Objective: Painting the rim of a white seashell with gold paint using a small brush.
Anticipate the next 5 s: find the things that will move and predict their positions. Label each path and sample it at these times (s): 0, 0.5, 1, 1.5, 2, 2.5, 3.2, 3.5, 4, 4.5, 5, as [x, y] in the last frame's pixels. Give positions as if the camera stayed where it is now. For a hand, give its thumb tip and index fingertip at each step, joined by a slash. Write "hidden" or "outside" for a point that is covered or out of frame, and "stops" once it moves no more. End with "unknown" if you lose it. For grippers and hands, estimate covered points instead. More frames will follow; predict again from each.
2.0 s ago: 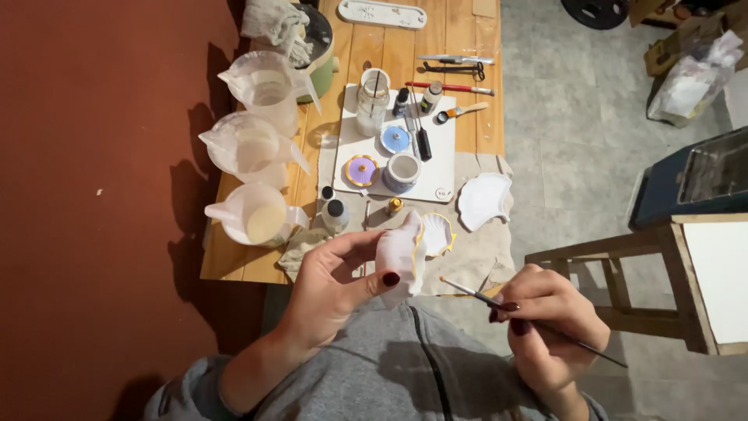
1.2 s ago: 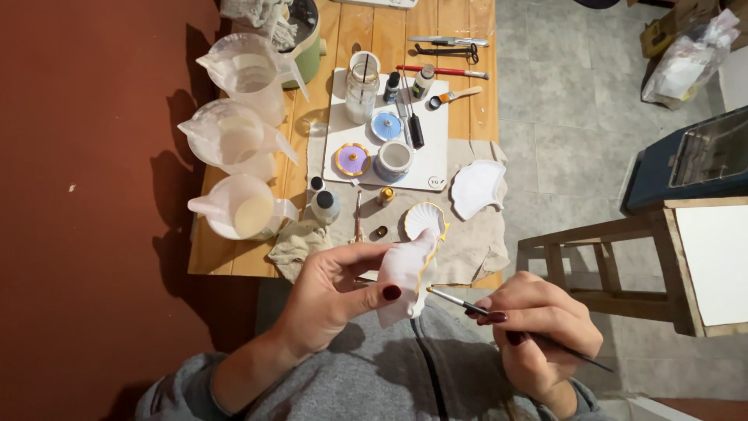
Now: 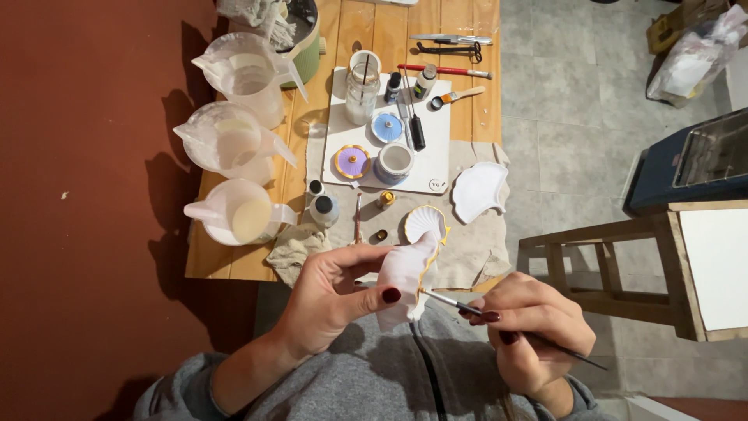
thin black-handled paintbrush: [512, 329] [512, 324] [514, 333] [514, 334] [514, 335] [516, 340] [512, 343] [511, 347] [508, 356] stops
right hand: [504, 326]/[492, 313] [510, 324]/[493, 307] [513, 332]/[497, 314] [511, 330]/[498, 317] [511, 331]/[498, 318] [513, 341]/[500, 324] [509, 335]/[495, 322] [508, 342]/[497, 329] [496, 354]/[484, 339] stops

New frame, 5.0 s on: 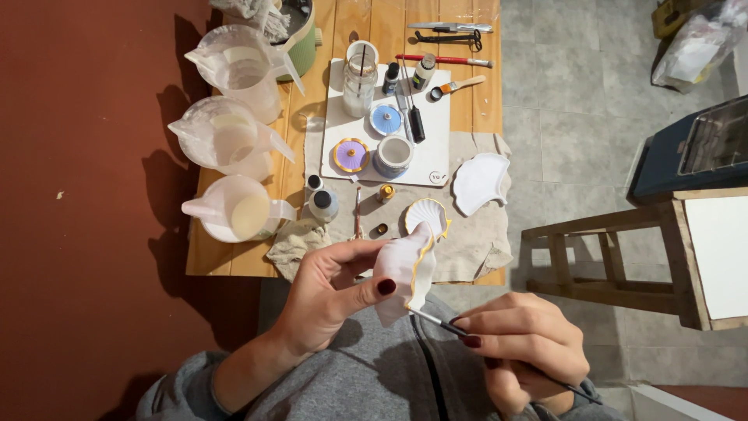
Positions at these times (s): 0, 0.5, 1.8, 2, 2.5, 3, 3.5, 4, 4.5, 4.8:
white conch seashell with gold rim: [406, 272] [406, 273] [418, 300] stops
thin black-handled paintbrush: [504, 354] [512, 355] [527, 316] [524, 319] [529, 322] [531, 329] [532, 351] [516, 355] [520, 360] [523, 361]
left hand: [384, 285]/[395, 248] [380, 281]/[395, 251] [391, 281]/[419, 284] [392, 282]/[418, 282] stops
right hand: [495, 347]/[482, 333] [499, 360]/[485, 337] [508, 320]/[503, 311] [502, 317]/[496, 310] [507, 318]/[501, 312] [509, 320]/[505, 314] [516, 337]/[506, 324] [494, 335]/[493, 320] [500, 331]/[491, 327] [505, 336]/[494, 327]

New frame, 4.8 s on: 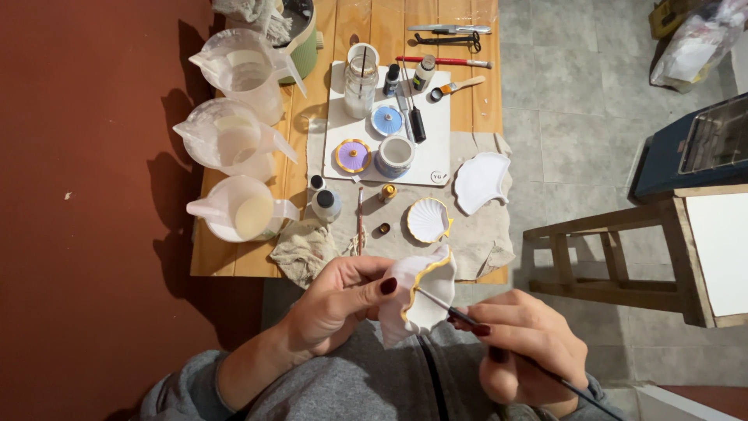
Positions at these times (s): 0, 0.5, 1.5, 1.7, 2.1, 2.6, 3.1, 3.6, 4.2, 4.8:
white conch seashell with gold rim: [417, 296] [417, 294] [416, 286] [416, 287] [413, 279] [412, 280] [411, 280] [411, 280] [411, 280] [417, 289]
thin black-handled paintbrush: [520, 357] [516, 366] [516, 361] [515, 355] [500, 361] [491, 360] [496, 360] [499, 362] [503, 364] [526, 362]
left hand: [385, 282]/[411, 279] [386, 280]/[413, 274] [382, 274]/[412, 270] [383, 276]/[413, 267] [379, 272]/[408, 258] [379, 271]/[409, 258] [379, 272]/[405, 258] [380, 272]/[406, 259] [381, 274]/[406, 258] [380, 275]/[405, 279]
right hand: [502, 332]/[491, 323] [492, 349]/[488, 341] [493, 342]/[483, 332] [494, 331]/[485, 323] [487, 344]/[490, 331] [474, 347]/[479, 328] [470, 372]/[483, 337] [476, 369]/[481, 334] [480, 390]/[481, 345] [521, 354]/[517, 338]

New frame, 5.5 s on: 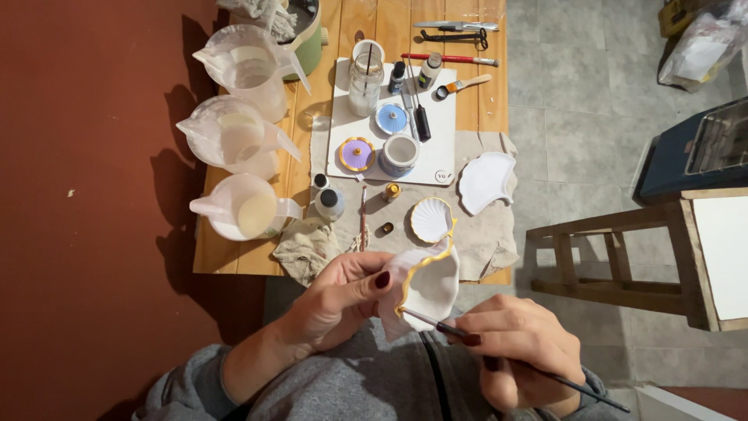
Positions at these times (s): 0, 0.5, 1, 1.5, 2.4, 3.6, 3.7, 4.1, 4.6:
white conch seashell with gold rim: [420, 290] [419, 292] [420, 291] [419, 292] [413, 284] [412, 284] [413, 284] [413, 282] [377, 256]
thin black-handled paintbrush: [514, 359] [516, 369] [529, 330] [512, 326] [510, 358] [514, 370] [516, 373] [516, 373] [453, 239]
left hand: [383, 274]/[415, 272] [382, 276]/[411, 279] [380, 277]/[408, 281] [382, 278]/[416, 277] [381, 273]/[409, 262] [381, 274]/[410, 261] [381, 274]/[410, 262] [380, 271]/[409, 259] [351, 253]/[366, 238]
right hand: [491, 347]/[483, 340] [487, 352]/[480, 343] [519, 325]/[506, 316] [493, 322]/[480, 316] [482, 349]/[481, 336] [483, 354]/[481, 343] [483, 365]/[482, 349] [481, 360]/[482, 345] [441, 241]/[440, 233]

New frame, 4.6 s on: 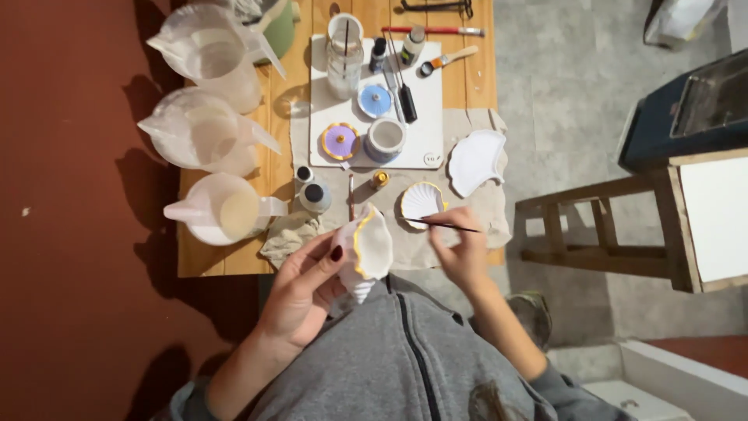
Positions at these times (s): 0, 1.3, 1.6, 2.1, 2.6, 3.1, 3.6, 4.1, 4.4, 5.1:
white conch seashell with gold rim: [363, 251] [357, 232] [364, 239] [395, 265] [398, 258] [393, 261] [402, 282] stops
thin black-handled paintbrush: [443, 225] [399, 210] [450, 198] [594, 317] [480, 298] [477, 312] [599, 328] [549, 324] [539, 320] [498, 283]
left hand: [334, 251]/[351, 231] [326, 237]/[344, 209] [332, 248]/[350, 219] [361, 269]/[388, 236] [359, 260]/[382, 216] [392, 310]/[375, 217] [404, 328]/[380, 245] [403, 317]/[383, 244] [403, 316]/[383, 241] [407, 326]/[382, 245]
right hand: [431, 227]/[429, 220] [393, 216]/[390, 210] [443, 200]/[442, 194] [585, 325]/[554, 308] [422, 288]/[462, 293] [412, 298]/[464, 305] [623, 351]/[587, 317] [500, 317]/[510, 309] [500, 316]/[503, 306] [485, 295]/[472, 280]

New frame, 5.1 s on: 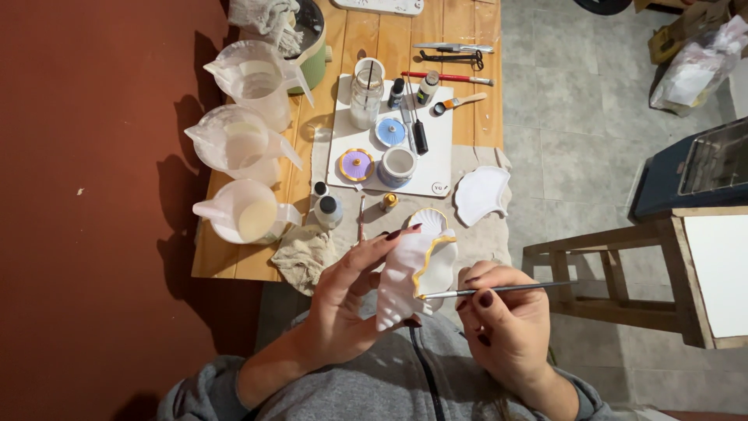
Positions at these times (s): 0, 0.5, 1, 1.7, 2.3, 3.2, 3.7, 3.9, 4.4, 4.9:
thin black-handled paintbrush: [500, 289] [500, 293] [521, 318] [525, 362] [528, 365] [541, 363] [534, 362] [536, 363] [537, 363] [528, 369]
right hand: [487, 298]/[476, 286] [481, 298]/[475, 288] [496, 319]/[493, 307] [495, 337]/[491, 329] [496, 341]/[489, 332] [504, 337]/[498, 331] [498, 338]/[496, 330] [501, 337]/[498, 332] [504, 339]/[498, 333] [498, 349]/[496, 339]

